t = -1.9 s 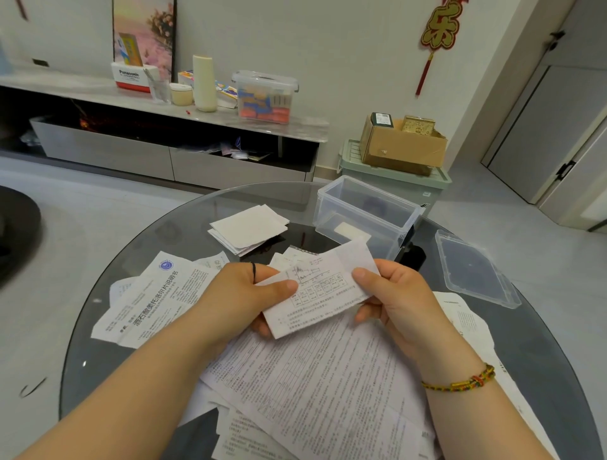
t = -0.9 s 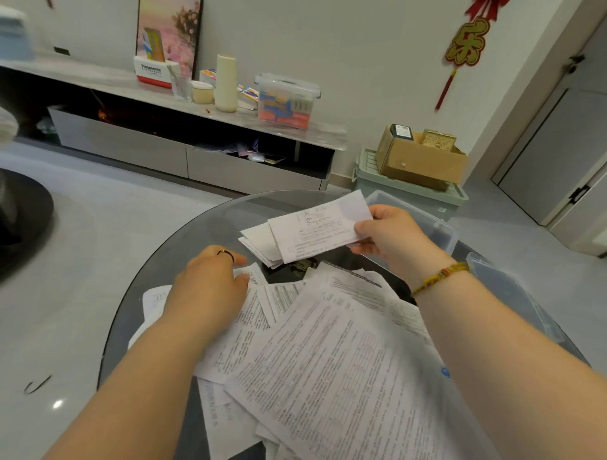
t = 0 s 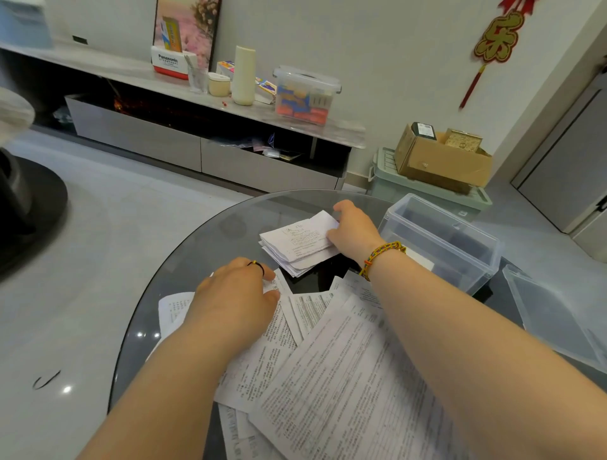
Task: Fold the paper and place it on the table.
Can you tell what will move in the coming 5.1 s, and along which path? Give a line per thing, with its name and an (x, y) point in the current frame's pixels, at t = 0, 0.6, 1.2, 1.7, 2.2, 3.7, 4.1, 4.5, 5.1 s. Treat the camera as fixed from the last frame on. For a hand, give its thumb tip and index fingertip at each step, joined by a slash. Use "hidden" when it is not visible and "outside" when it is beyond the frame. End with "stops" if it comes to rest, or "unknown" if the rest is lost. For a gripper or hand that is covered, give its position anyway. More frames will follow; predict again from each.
pinkish-white printed leaflet: (356, 389) (356, 389) (356, 389) (365, 406) (402, 319) (405, 355) (405, 304) (414, 338) (421, 359)
left hand: (277, 271)/(278, 254) (351, 324)/(327, 271) (359, 347)/(361, 263) (348, 309)/(353, 316) (365, 300)/(375, 308) (367, 317)/(381, 289) (348, 295)/(353, 266) (403, 353)/(407, 329) (380, 335)/(432, 350)
right hand: (334, 227)/(334, 206) (368, 243)/(362, 230) (412, 344)/(405, 311) (406, 352)/(425, 361) (474, 311)/(478, 319) (480, 314)/(458, 308) (540, 372)/(455, 308) (448, 347)/(440, 337) (451, 349)/(442, 341)

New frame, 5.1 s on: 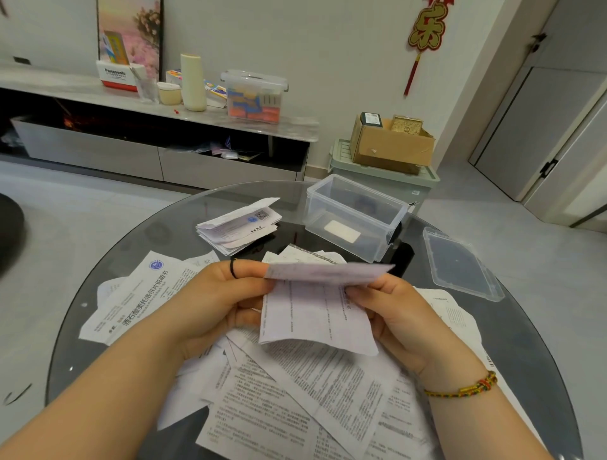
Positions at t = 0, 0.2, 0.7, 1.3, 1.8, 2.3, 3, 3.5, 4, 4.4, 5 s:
pinkish-white printed leaflet: (321, 302) (324, 307) (311, 295) (325, 269) (243, 174) (232, 215) (231, 220) (235, 216) stops
white leaflet with blue logo: (327, 381) (327, 381) (327, 381) (327, 381) (327, 381) (327, 381) (327, 381) (327, 381) (327, 381) (327, 381) (307, 332)
left hand: (276, 283)/(300, 283) (268, 283)/(291, 290) (277, 281)/(274, 270) (227, 244)/(230, 224) (231, 274)/(229, 244) (208, 258)/(206, 233) (215, 253)/(212, 231) (230, 251)/(228, 236) (277, 315)/(274, 255) (253, 289)/(262, 258) (259, 268)/(261, 251)
right hand: (340, 289)/(326, 281) (339, 291)/(338, 289) (344, 272)/(323, 277) (353, 263)/(343, 259) (279, 172)/(266, 168) (265, 204)/(253, 203) (257, 200)/(254, 189) (259, 193)/(254, 192) (311, 288)/(311, 266) (320, 288)/(320, 265) (328, 280)/(324, 275)

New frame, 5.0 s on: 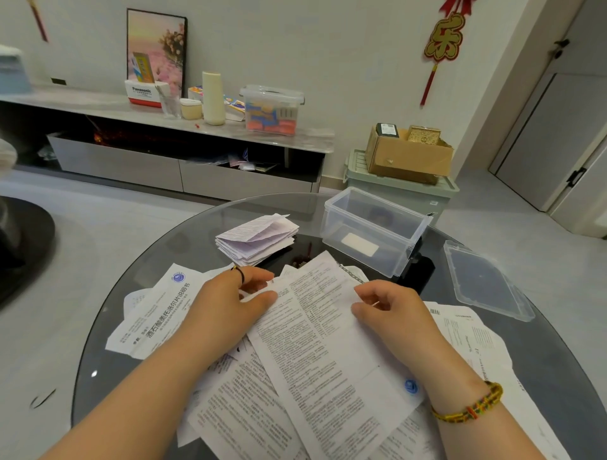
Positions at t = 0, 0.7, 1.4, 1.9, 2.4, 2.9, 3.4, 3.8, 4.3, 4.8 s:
white leaflet with blue logo: (330, 356) (324, 294) (329, 314) (325, 307) (330, 301) (322, 316) (321, 316) (327, 323) (316, 320) (314, 280)
left hand: (277, 282)/(279, 265) (282, 284)/(295, 298) (268, 284)/(284, 279) (281, 287)/(281, 265) (297, 293)/(308, 287) (293, 298)/(308, 304) (286, 296)/(299, 296) (279, 301)/(302, 308) (291, 290)/(300, 295) (287, 309)/(290, 290)
right hand: (347, 296)/(343, 291) (357, 281)/(350, 281) (358, 288)/(353, 286) (383, 258)/(346, 263) (345, 299)/(333, 293) (341, 310)/(325, 299) (339, 301)/(325, 302) (340, 302)/(337, 304) (334, 309)/(324, 301) (330, 268)/(325, 259)

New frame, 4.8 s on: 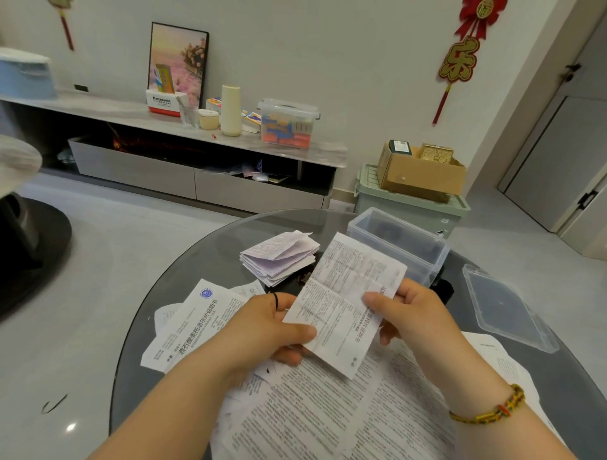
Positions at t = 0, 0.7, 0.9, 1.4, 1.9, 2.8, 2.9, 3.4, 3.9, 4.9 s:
white leaflet with blue logo: (343, 304) (297, 214) (285, 237) (279, 248) stops
large two-column printed leaflet: (346, 408) (346, 408) (346, 408) (346, 408) (346, 408) (346, 408) (346, 408) (354, 367) (357, 377) (390, 385)
left hand: (317, 332)/(320, 313) (244, 268)/(244, 241) (254, 272)/(250, 235) (276, 286)/(272, 255) (275, 264)/(279, 248) (331, 344)/(319, 306) (327, 342)/(322, 302) (303, 304)/(316, 291) (311, 298)/(329, 284) (303, 314)/(330, 322)
right hand: (360, 293)/(356, 284) (314, 226)/(313, 219) (304, 244)/(305, 238) (292, 255)/(326, 216) (302, 235)/(324, 216) (375, 346)/(375, 333) (379, 345)/(380, 333) (427, 311)/(432, 292) (406, 327)/(404, 313) (420, 337)/(437, 341)

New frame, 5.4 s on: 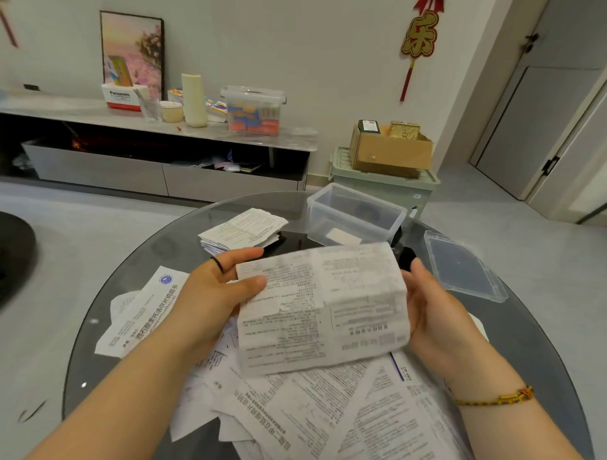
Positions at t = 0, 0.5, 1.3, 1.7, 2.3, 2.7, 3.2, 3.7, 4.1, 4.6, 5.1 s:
large two-column printed leaflet: (322, 308) (337, 295) (330, 332) (326, 302) (333, 330) (333, 300) (338, 233) (238, 214) (244, 231) (240, 235) (241, 230)
left hand: (266, 278)/(268, 249) (283, 276)/(291, 268) (296, 304)/(298, 318) (281, 291)/(292, 290) (289, 287)/(289, 282) (270, 266)/(291, 281) (279, 300)/(297, 305) (198, 268)/(206, 256) (204, 269)/(206, 250) (209, 268)/(208, 247) (241, 261)/(239, 243)
right hand: (402, 255)/(366, 275) (367, 285)/(359, 275) (359, 296)/(347, 285) (350, 300)/(339, 290) (364, 287)/(347, 285) (362, 295)/(348, 292) (366, 229)/(353, 226) (270, 196)/(260, 205) (266, 216)/(260, 217) (252, 211)/(257, 199) (267, 217)/(265, 212)

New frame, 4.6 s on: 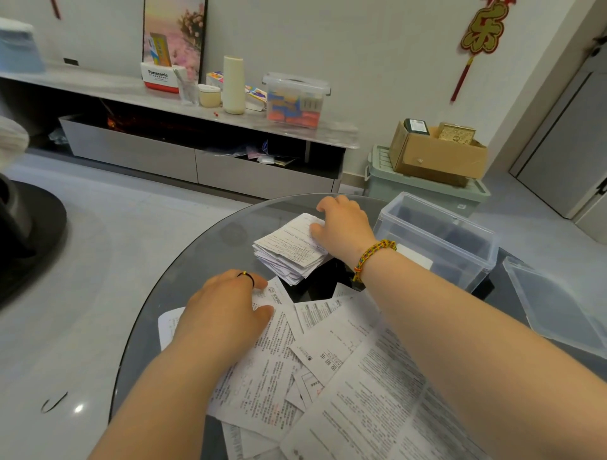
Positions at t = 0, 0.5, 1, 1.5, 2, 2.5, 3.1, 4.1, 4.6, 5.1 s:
leaflet with blank panel and blue logo: (379, 403) (379, 403) (379, 403) (373, 356) (402, 343) (417, 361) (409, 370) (415, 390) (391, 357) (378, 358)
left hand: (271, 286)/(267, 258) (316, 285)/(309, 261) (404, 383)/(392, 309) (367, 327)/(371, 302) (372, 327)/(385, 331) (362, 326)/(386, 326) (389, 358)/(392, 325) (385, 342)/(396, 347) (384, 334)/(394, 354) (376, 335)/(379, 349)
right hand: (313, 218)/(317, 203) (342, 231)/(336, 224) (412, 364)/(404, 327) (464, 316)/(477, 281) (457, 345)/(442, 330) (465, 346)/(487, 353) (466, 334)/(473, 309) (451, 343)/(442, 336) (435, 357)/(423, 351) (424, 330)/(420, 337)

